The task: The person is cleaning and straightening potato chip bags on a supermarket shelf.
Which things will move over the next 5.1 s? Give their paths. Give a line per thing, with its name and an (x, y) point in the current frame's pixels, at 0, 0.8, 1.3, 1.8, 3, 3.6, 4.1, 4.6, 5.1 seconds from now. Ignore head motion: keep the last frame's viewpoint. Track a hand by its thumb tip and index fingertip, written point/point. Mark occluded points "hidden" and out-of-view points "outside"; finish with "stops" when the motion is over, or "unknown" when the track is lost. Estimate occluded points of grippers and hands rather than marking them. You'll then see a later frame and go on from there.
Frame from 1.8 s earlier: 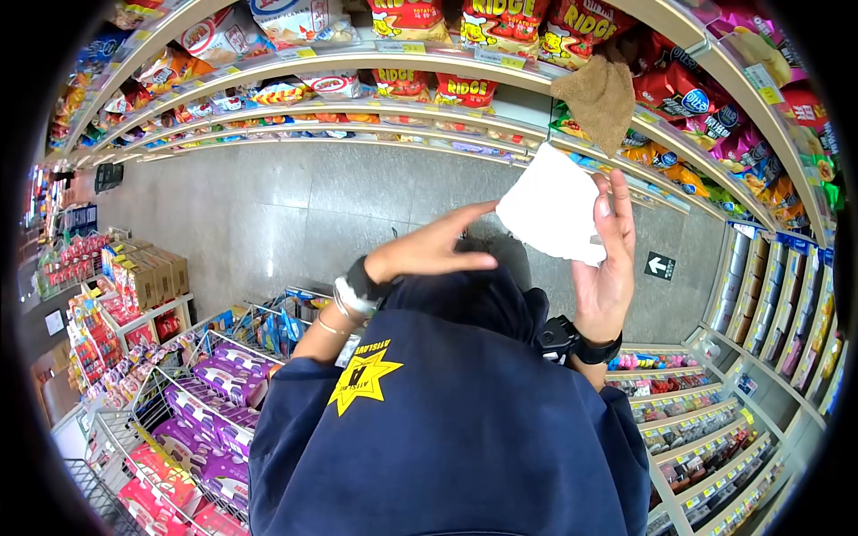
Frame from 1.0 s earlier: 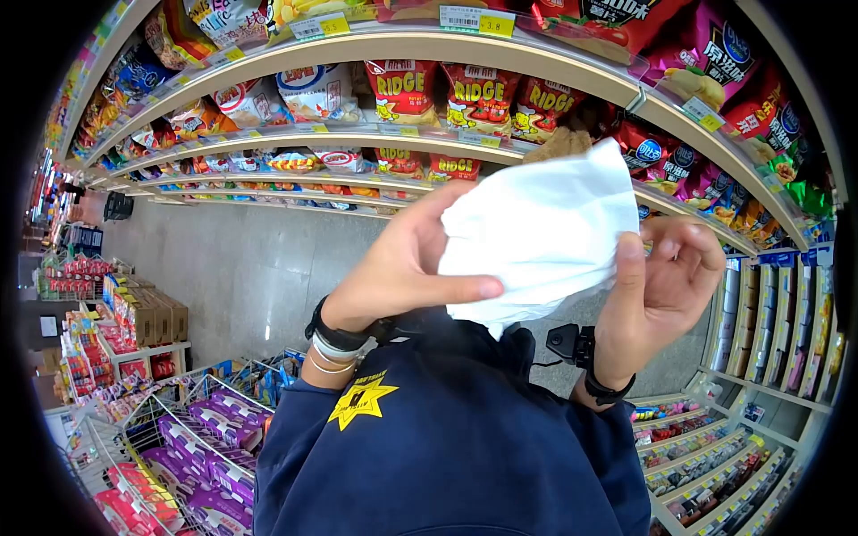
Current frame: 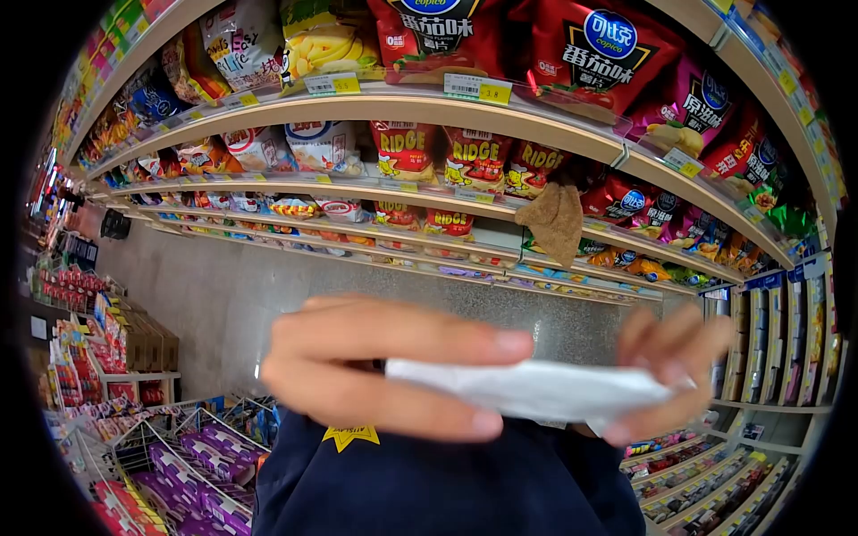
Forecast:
white paper tissue: (536, 391) hidden hidden outside outside (482, 517) outside outside outside
left hand: (461, 427)/(481, 412) outside outside outside outside outside outside outside outside/(435, 500)
right hand: (567, 449)/(607, 441) outside outside outside outside outside outside outside outside

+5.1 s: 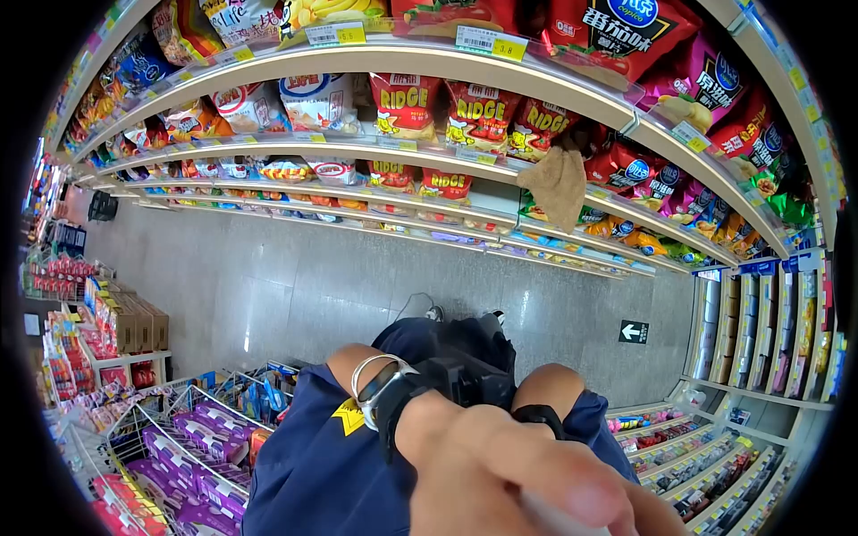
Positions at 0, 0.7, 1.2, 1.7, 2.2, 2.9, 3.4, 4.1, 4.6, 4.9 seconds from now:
white paper tissue: (555, 519) (624, 474) (664, 255) (627, 416) hidden hidden hidden hidden hidden hidden
right hand: outside (658, 493)/(698, 464) (700, 387)/(701, 249) (703, 406)/(739, 356) unknown

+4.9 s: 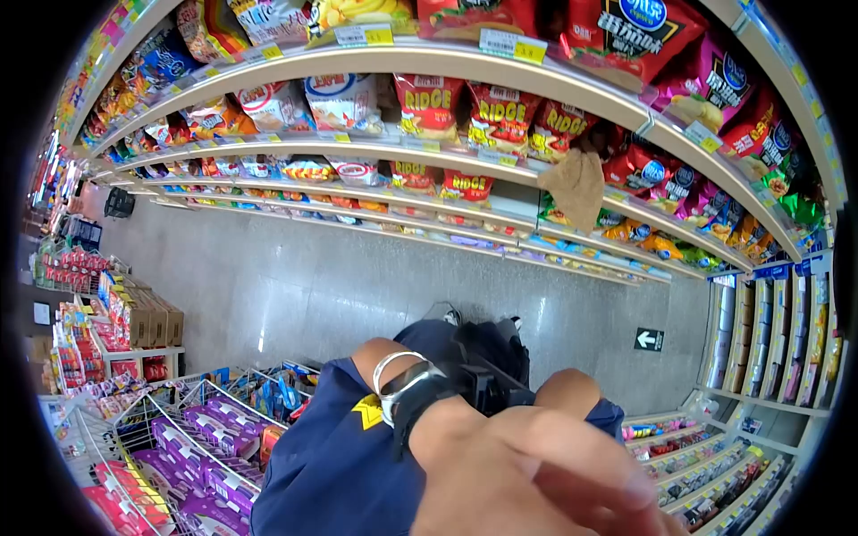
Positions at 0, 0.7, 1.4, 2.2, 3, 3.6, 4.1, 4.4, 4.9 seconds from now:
left hand: outside outside/(633, 462) outside/(617, 458) outside/(573, 533) (637, 349)/(644, 286) outside outside outside outside
right hand: outside (589, 535)/(602, 524) (585, 518)/(608, 492) (667, 469)/(698, 411) (678, 286)/(711, 261) unknown

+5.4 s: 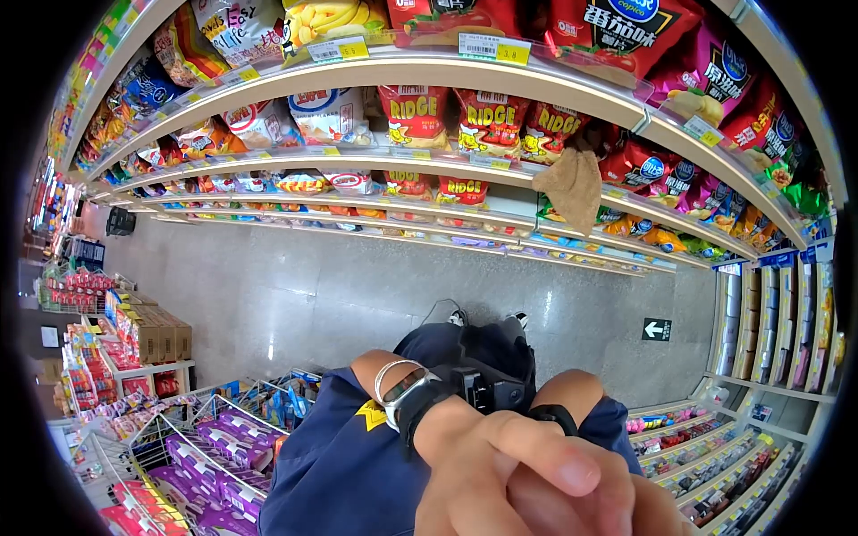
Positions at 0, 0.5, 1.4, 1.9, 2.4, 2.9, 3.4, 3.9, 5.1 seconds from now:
right hand: outside outside outside outside outside outside (600, 510)/(605, 494) (630, 470)/(640, 434) (577, 330)/(578, 329)

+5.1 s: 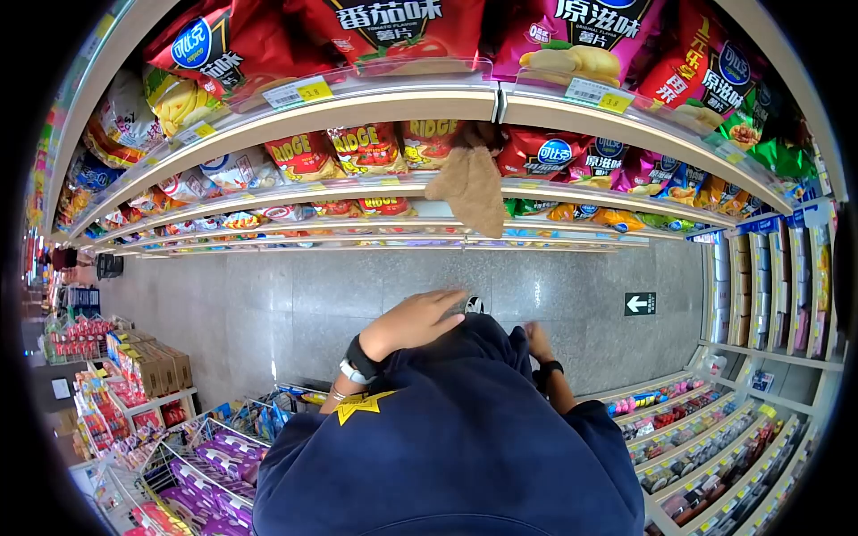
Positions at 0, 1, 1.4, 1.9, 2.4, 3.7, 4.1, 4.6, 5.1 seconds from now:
brown cleaning cloth: (469, 189) (469, 189) (469, 189) (469, 189) (471, 188) (482, 208) (478, 221) (491, 227) (475, 240)
left hand: (462, 319)/(464, 289) (487, 244)/(478, 213) (481, 243)/(470, 214) (485, 244)/(472, 217) (476, 202)/(468, 199) (484, 216)/(473, 192) (480, 229)/(465, 204) (493, 233)/(481, 206) (474, 248)/(459, 219)
right hand: (519, 330)/(523, 327) (550, 354)/(535, 335) (550, 348)/(537, 337) (544, 322)/(544, 315) (562, 326)/(546, 316) (576, 295)/(575, 305) (569, 337)/(573, 330) (565, 365)/(570, 359) (597, 359)/(605, 354)

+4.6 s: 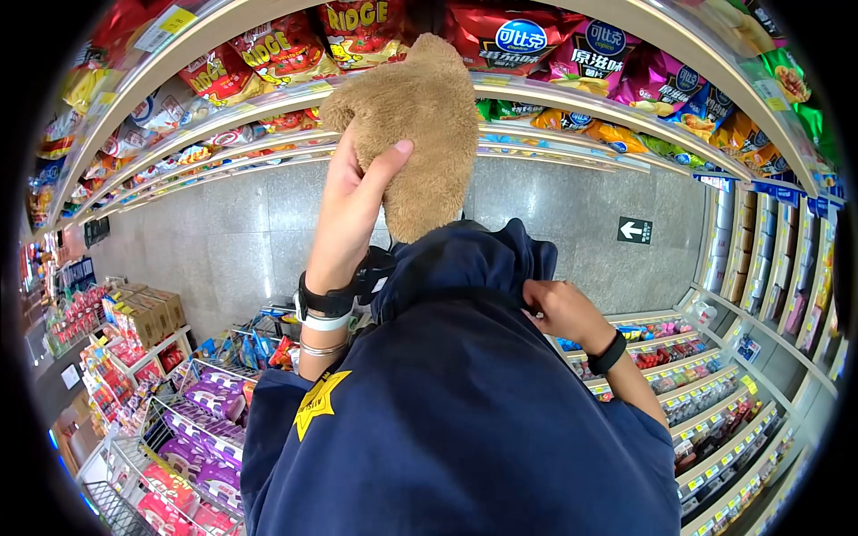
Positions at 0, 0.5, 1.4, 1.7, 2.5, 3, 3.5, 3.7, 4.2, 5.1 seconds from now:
brown cleaning cloth: (416, 134) (373, 158) (376, 169) (367, 173) (494, 173) (505, 192) (520, 215) (529, 221) (589, 196) (489, 190)
red Ridge chip bag: (365, 29) (365, 29) (365, 29) (365, 29) (365, 29) (365, 29) (379, 34) (381, 43) (374, 163) (292, 198)
left hand: (404, 144)/(396, 107) (373, 168)/(364, 127) (378, 164)/(373, 131) (380, 164)/(377, 129) (459, 232)/(457, 215) (369, 60)/(331, 45) (390, 25)/(339, 6) (391, 43)/(348, 19) (400, 202)/(328, 138) (318, 224)/(232, 208)
right hand: (529, 311)/(536, 304) (570, 308)/(580, 305) (537, 297)/(551, 318) (553, 307)/(565, 322) (496, 180)/(496, 161) (508, 177)/(518, 188) (543, 224)/(529, 214) (539, 231)/(529, 216) (575, 214)/(580, 187) (464, 237)/(490, 202)

